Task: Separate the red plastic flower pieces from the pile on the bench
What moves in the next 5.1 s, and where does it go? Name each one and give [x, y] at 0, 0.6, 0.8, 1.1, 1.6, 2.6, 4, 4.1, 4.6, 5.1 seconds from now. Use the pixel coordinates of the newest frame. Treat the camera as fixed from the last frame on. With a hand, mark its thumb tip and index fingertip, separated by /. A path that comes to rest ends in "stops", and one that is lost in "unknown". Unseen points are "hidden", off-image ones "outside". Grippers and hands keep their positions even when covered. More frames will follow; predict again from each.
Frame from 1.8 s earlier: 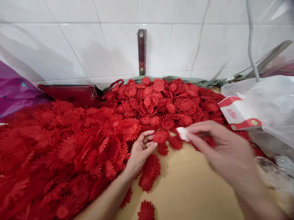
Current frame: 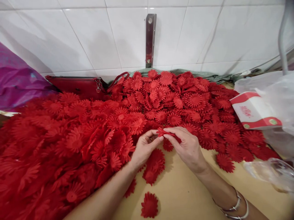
stack of red plastic flowers: [164, 133] [163, 132] [162, 133] [161, 132] [160, 135] hidden [142, 151] stops
left hand: [165, 137]/[163, 136] [163, 135]/[160, 134] [163, 135]/[160, 134] [164, 136]/[162, 130] [164, 139]/[160, 128] [164, 169]/[164, 161] [142, 158]/[138, 145] [141, 157]/[137, 145] [142, 158]/[138, 146] [137, 153]/[134, 145]
right hand: [166, 135]/[162, 131] [164, 136]/[163, 129] [165, 135]/[165, 133] [166, 134]/[165, 133] [166, 135]/[165, 135] [168, 151]/[167, 144] [148, 153]/[146, 155] [148, 152]/[146, 155] [147, 152]/[146, 154] [152, 143]/[152, 146]

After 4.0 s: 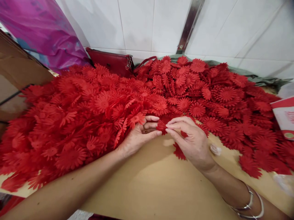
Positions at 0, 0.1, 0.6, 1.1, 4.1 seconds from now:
stack of red plastic flowers: [162, 126] [162, 126] [163, 126] [161, 127] [157, 123]
red plastic flower piece: hidden hidden hidden [170, 122] [158, 138]
left hand: [163, 131]/[158, 120] [162, 130]/[158, 120] [163, 132]/[158, 121] [158, 126]/[154, 120] [153, 122]/[152, 120]
right hand: [168, 128]/[166, 130] [168, 128]/[167, 130] [168, 127]/[166, 129] [174, 121]/[172, 125] [175, 124]/[169, 125]

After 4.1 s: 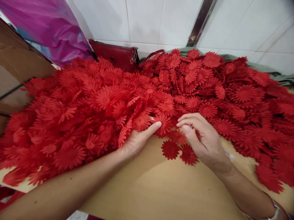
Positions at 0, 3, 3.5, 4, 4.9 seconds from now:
stack of red plastic flowers: [162, 123] [161, 129] [164, 126] [165, 127] [166, 128]
left hand: [158, 122]/[157, 120] [165, 127]/[162, 127] [161, 125]/[160, 125] unknown
right hand: [183, 126]/[177, 127] [172, 134]/[175, 128] [187, 123]/[185, 123] [173, 136]/[173, 126] [211, 108]/[190, 112]

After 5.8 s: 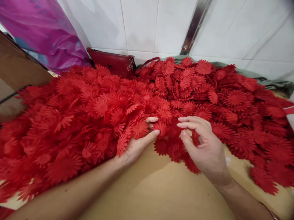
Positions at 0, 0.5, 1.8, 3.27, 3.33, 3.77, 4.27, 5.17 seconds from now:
stack of red plastic flowers: [160, 135] [160, 136] [169, 137] [161, 128] [162, 128] [161, 135] [162, 133] [165, 133]
right hand: [183, 132]/[177, 127] [168, 140]/[167, 139] [168, 139]/[169, 133] [188, 125]/[185, 122] [187, 127]/[181, 128] [165, 141]/[167, 136] [186, 125]/[186, 124] [169, 140]/[174, 126]

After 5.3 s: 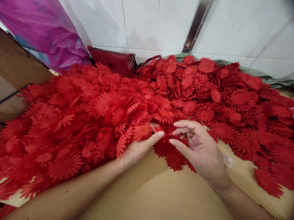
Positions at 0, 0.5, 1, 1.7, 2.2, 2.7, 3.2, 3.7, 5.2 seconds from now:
stack of red plastic flowers: [164, 133] [164, 135] [171, 135] hidden hidden hidden hidden hidden hidden
left hand: [161, 132]/[161, 129] [163, 133]/[162, 133] [165, 137]/[164, 125] [156, 136]/[158, 135] [158, 146]/[170, 148] [145, 119]/[165, 124] [183, 138]/[212, 159] [179, 137]/[183, 129] [186, 135]/[180, 134]
right hand: [171, 139]/[176, 126] [184, 128]/[183, 128] [177, 132]/[170, 129] [214, 149]/[212, 150] [207, 142]/[207, 137] [176, 145]/[175, 148] [219, 118]/[219, 128] [222, 124]/[224, 132] [225, 154]/[226, 148]

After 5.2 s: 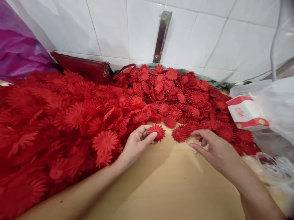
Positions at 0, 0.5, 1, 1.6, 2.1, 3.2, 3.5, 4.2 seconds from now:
small white tissue wad: [195, 148] [173, 130] [154, 131] [171, 121] [155, 130] [157, 129] [153, 131] [159, 128]
left hand: [160, 132]/[157, 132] [161, 135]/[161, 130] [160, 134]/[161, 128] [158, 132]/[157, 131] [157, 132]/[157, 123] [158, 135]/[161, 126] [160, 136]/[162, 127] [157, 134]/[159, 125]
right hand: [191, 142]/[192, 137] [175, 132]/[176, 130] [160, 134]/[155, 132] [172, 124]/[172, 120] [161, 134]/[156, 133] [163, 134]/[157, 129] [160, 136]/[153, 133] [162, 135]/[156, 131]

